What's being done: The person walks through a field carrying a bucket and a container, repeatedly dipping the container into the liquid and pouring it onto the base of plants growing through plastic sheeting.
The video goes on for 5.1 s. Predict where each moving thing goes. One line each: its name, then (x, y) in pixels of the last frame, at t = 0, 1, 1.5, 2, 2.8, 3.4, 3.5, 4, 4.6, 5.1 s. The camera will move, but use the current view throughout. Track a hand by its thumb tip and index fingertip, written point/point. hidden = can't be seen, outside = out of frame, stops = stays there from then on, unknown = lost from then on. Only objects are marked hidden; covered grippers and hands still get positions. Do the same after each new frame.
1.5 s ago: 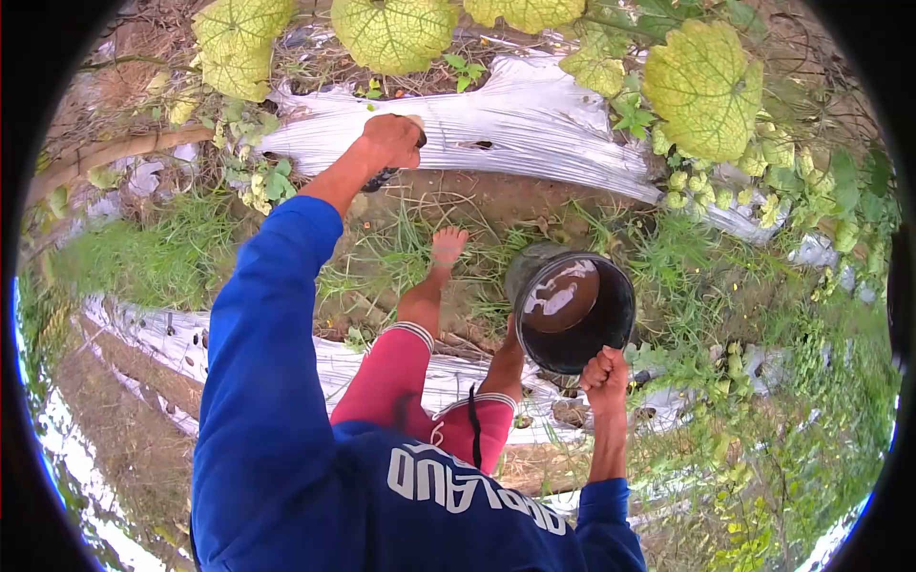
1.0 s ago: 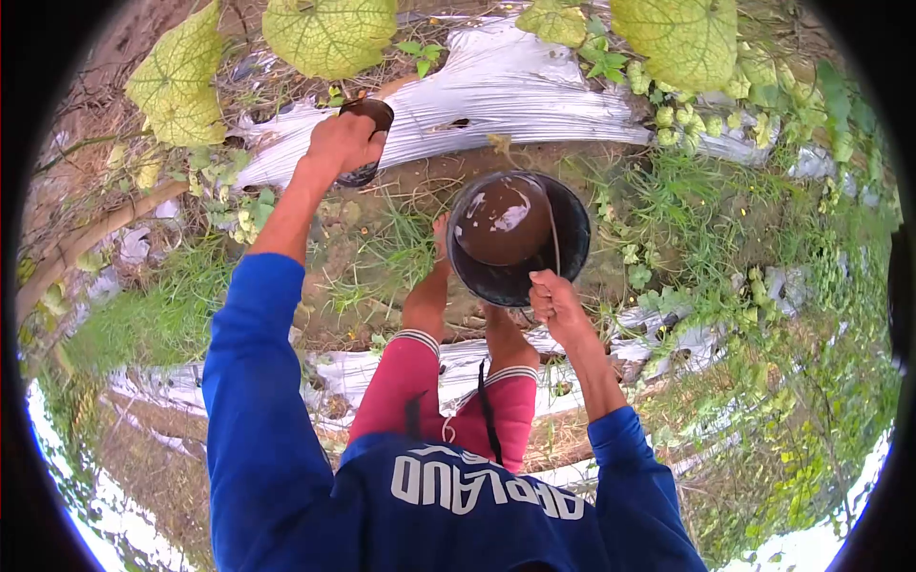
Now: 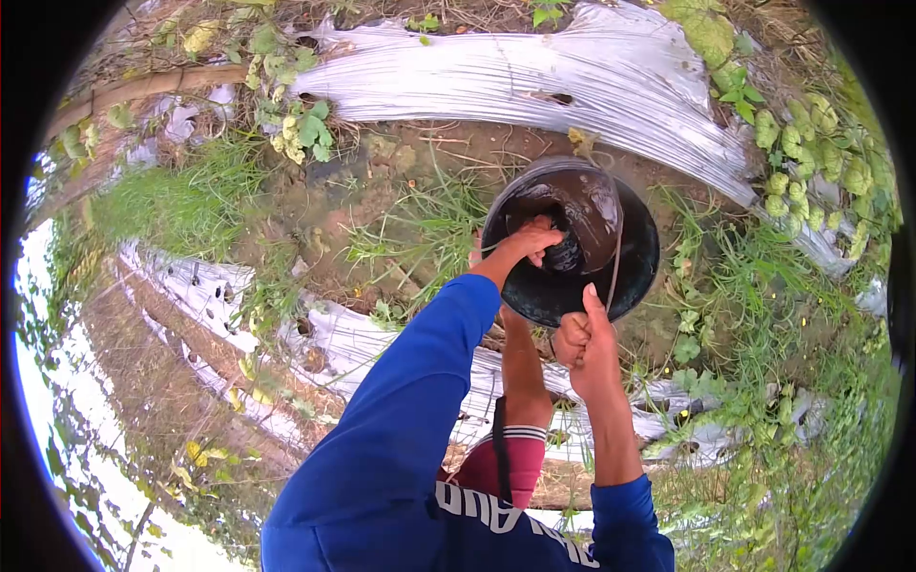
black plastic bucket: (572, 243) (580, 250) (569, 253) (558, 225) (552, 214) (526, 224) (527, 225) (530, 210) (512, 209) (468, 238)
small dark ribbed container: (552, 243) (549, 220) (455, 217) (423, 69) (405, 51) (249, 173) (238, 173) (245, 124) (207, 149) (219, 336)
left hand: (566, 236)/(552, 237) (565, 241)/(552, 242) (468, 255)/(441, 261) (434, 73)/(423, 85) (411, 61)/(400, 73) (251, 171)/(253, 177) (239, 169)/(243, 173) (249, 101)/(253, 101) (208, 157)/(207, 164) (215, 335)/(221, 338)
right hand: (596, 285)/(594, 341) (613, 301)/(608, 337) (618, 295)/(612, 323) (630, 294)/(617, 320) (622, 293)/(604, 324) (584, 280)/(573, 314) (582, 279)/(570, 313) (577, 281)/(559, 313) (560, 269)/(534, 306) (519, 272)/(515, 325)

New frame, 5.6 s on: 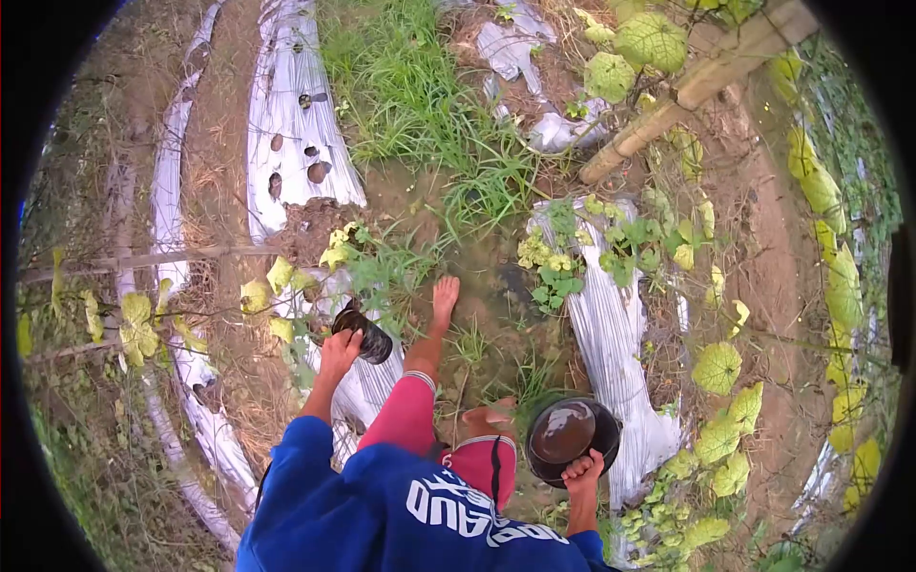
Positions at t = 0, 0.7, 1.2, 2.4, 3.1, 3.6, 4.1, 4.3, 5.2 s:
black plastic bucket: (572, 438) (437, 137) (422, 79) (463, 99) (452, 86) (447, 87) (439, 85) (430, 80) (395, 80)
small dark ribbed container: (364, 336) (334, 189) (370, 65) (531, 75) (504, 39) (500, 44) (501, 23) (456, 15) (258, 83)
left hand: (360, 337)/(357, 339) (333, 190)/(323, 203) (366, 68)/(351, 73) (550, 76)/(544, 76) (504, 42)/(496, 39) (519, 43)/(516, 42) (497, 27)/(492, 25) (448, 18)/(442, 17) (259, 78)/(255, 87)
right hand: (596, 447)/(592, 468) (450, 141)/(464, 157) (419, 82)/(422, 92) (431, 85)/(423, 100) (434, 87)/(426, 103) (432, 90)/(422, 107) (426, 92)/(422, 106) (425, 90)/(421, 99) (396, 83)/(395, 92)

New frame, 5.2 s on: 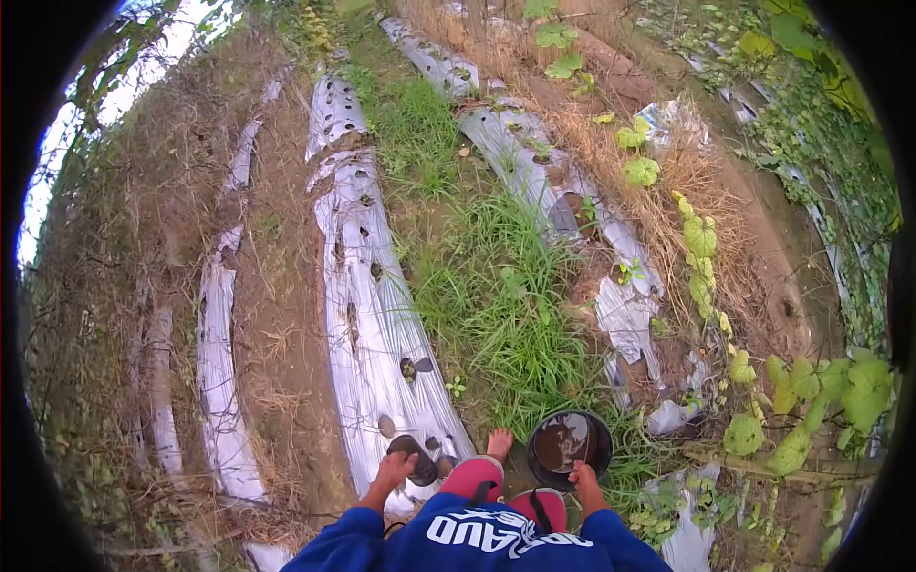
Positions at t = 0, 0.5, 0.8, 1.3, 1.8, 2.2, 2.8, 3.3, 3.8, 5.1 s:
black plastic bucket: (570, 448) (569, 462) stops
small dark ribbed container: (414, 459) (413, 514) (423, 553) (434, 569) (437, 570) (437, 569) (437, 568) (436, 557) stops
left hand: (415, 457)/(408, 461) (420, 516)/(415, 520) (436, 558)/(430, 554) (446, 569)/outside (448, 570)/(444, 571) (448, 571)/(446, 567) (450, 570)/outside (449, 563)/(439, 565) stops
right hand: (576, 458)/(572, 464) (577, 465)/(575, 468) (580, 467)/(578, 472) (579, 468)/(580, 476) (586, 468)/(585, 473) stops

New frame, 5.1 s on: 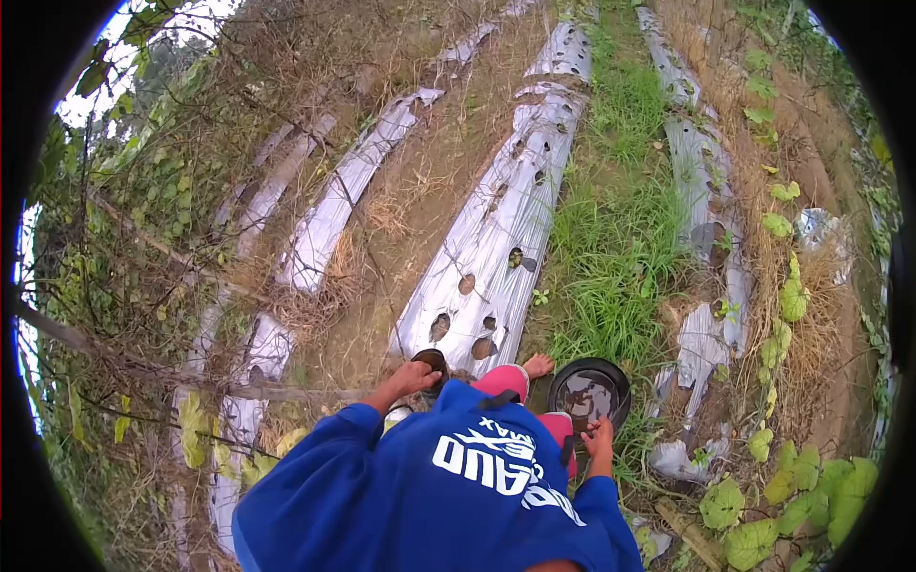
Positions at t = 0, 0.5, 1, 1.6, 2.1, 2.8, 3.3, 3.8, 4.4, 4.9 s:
small dark ribbed container: (431, 369) (429, 376) (425, 384) (428, 389) (426, 397) (423, 396) (424, 400) (426, 398) (460, 360) (548, 370)
left hand: (440, 377)/(424, 381) (439, 384)/(425, 390) (437, 389)/(424, 396) (439, 395)/(427, 401) (437, 403)/(426, 409) (435, 402)/(423, 409) (436, 406)/(425, 414) (439, 402)/(427, 411) (467, 359)/(454, 365) (548, 381)/(540, 371)

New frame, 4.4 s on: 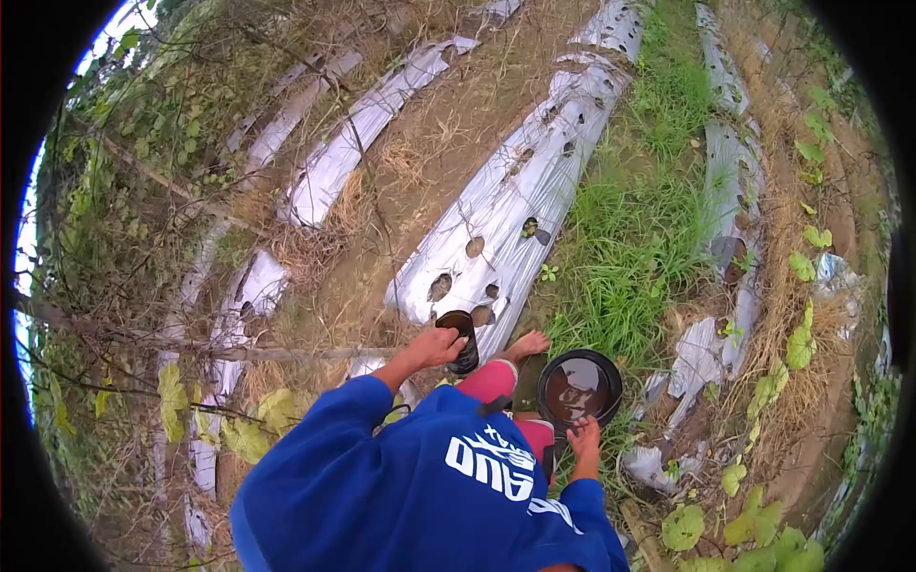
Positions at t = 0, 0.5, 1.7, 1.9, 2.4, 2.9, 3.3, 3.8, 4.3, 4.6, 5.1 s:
black plastic bucket: (580, 389) (582, 391) (562, 396) (571, 394) (569, 389) (567, 365) (592, 343) (630, 337) (651, 337) (656, 329) (672, 304)
small dark ribbed container: (458, 340) (548, 363) (572, 389) (571, 390) (569, 387) (584, 351) (601, 323) (680, 268) (731, 289) (731, 289) (752, 258)
left hand: (466, 341)/(451, 343) (546, 376)/(539, 363) (580, 386)/(568, 384) (581, 385)/(568, 382) (581, 380)/(571, 379) (583, 365)/(577, 362) (594, 331)/(590, 328) (671, 274)/(669, 270) (724, 291)/(721, 286) (735, 296)/(732, 293) (747, 254)/(745, 252)
right hand: (590, 414)/(587, 420) (602, 425)/(590, 424) (596, 441)/(591, 444) (595, 436)/(594, 441) (592, 417)/(587, 421) (575, 390)/(578, 397) (602, 362)/(597, 367) (633, 354)/(630, 356) (654, 343)/(652, 346) (663, 333)/(662, 336) (684, 297)/(681, 302)

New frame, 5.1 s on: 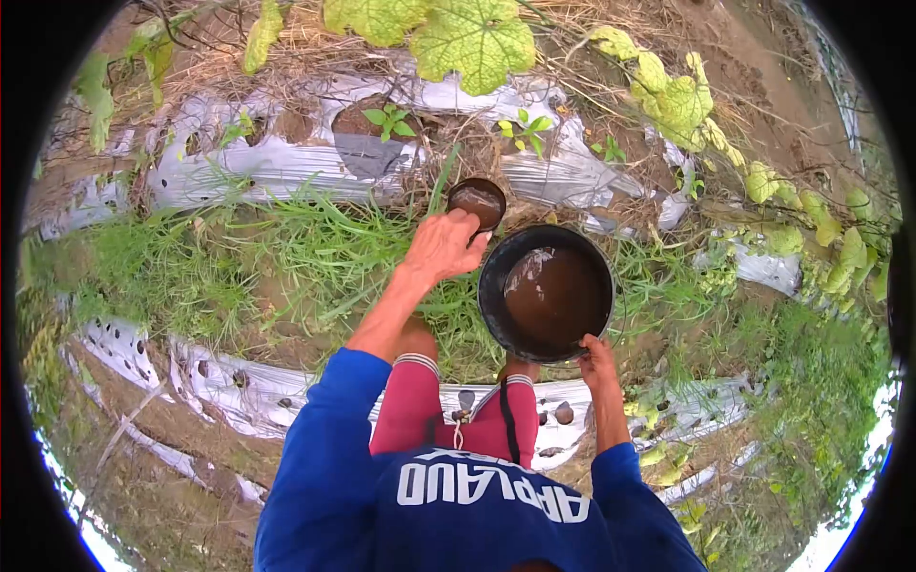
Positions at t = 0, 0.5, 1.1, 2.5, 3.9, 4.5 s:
black plastic bucket: (545, 292) (465, 286) (436, 326) (267, 268) (181, 246) (161, 237)
small dark ribbed container: (475, 209) (331, 211) (313, 217) (189, 207) (121, 217) (104, 210)
left hand: (481, 235)/(468, 231) (341, 234)/(330, 233) (325, 205)/(321, 190) (192, 195)/(194, 190) (122, 205)/(128, 200) (105, 215)/(106, 215)
right hand: (582, 340)/(585, 336) (499, 337)/(502, 338) (452, 385)/(456, 383) (248, 310)/(255, 308) (156, 274)/(162, 271) (134, 259)/(139, 260)

